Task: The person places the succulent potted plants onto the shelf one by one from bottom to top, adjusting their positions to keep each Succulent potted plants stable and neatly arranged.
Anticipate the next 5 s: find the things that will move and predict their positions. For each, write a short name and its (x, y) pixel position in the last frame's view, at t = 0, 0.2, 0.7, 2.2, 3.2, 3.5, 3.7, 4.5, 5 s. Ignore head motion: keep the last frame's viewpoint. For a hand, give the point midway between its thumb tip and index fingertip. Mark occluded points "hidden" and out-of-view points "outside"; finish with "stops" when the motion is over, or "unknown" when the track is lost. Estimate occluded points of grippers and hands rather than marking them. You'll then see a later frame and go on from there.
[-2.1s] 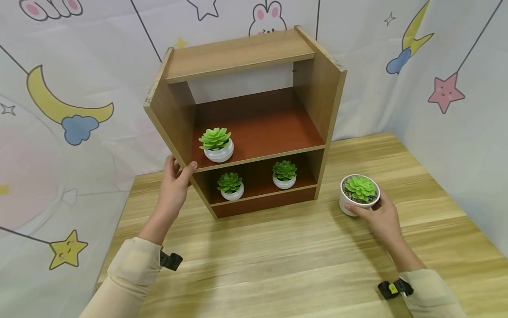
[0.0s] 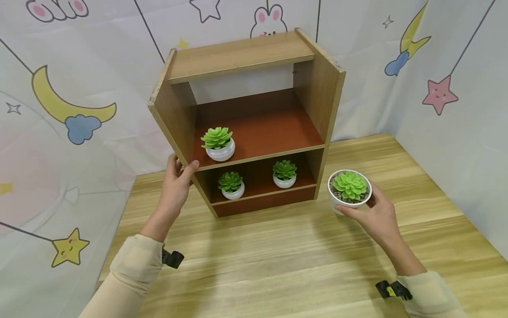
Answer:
succulent in large white tapered pot: (348, 192) (348, 191) (345, 191) (333, 189) (330, 182) (329, 180) (328, 179) (323, 175) (320, 174)
right hand: (341, 191) (340, 191) (338, 190) (327, 188) (324, 181) (323, 180) (323, 178) (317, 174) (315, 172)

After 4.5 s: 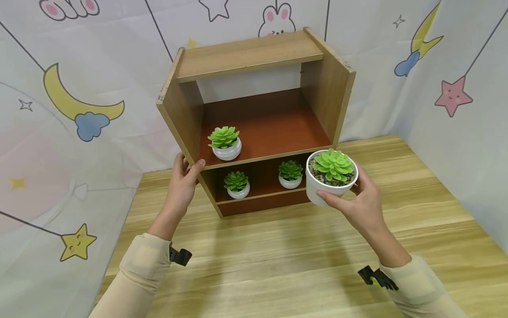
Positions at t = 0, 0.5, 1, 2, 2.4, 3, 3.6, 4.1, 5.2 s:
succulent in large white tapered pot: (330, 177) (327, 175) (325, 171) (321, 164) (322, 161) (323, 156) (319, 154) (318, 148) (315, 138)
right hand: (324, 175) (322, 173) (319, 169) (315, 163) (315, 160) (316, 155) (312, 153) (311, 146) (309, 137)

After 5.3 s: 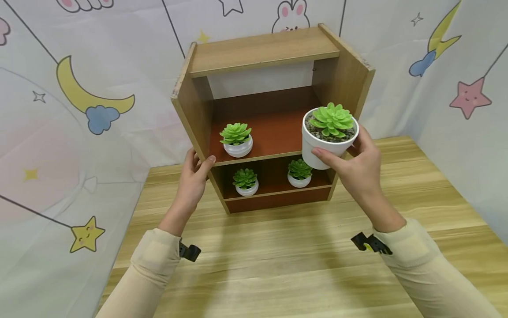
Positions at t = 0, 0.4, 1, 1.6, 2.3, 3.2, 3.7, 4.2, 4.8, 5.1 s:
succulent in large white tapered pot: (329, 137) (328, 132) (326, 127) (319, 121) (313, 116) (308, 116) stops
right hand: (322, 136) (321, 131) (318, 126) (310, 117) (305, 113) (300, 113) (300, 113) unknown

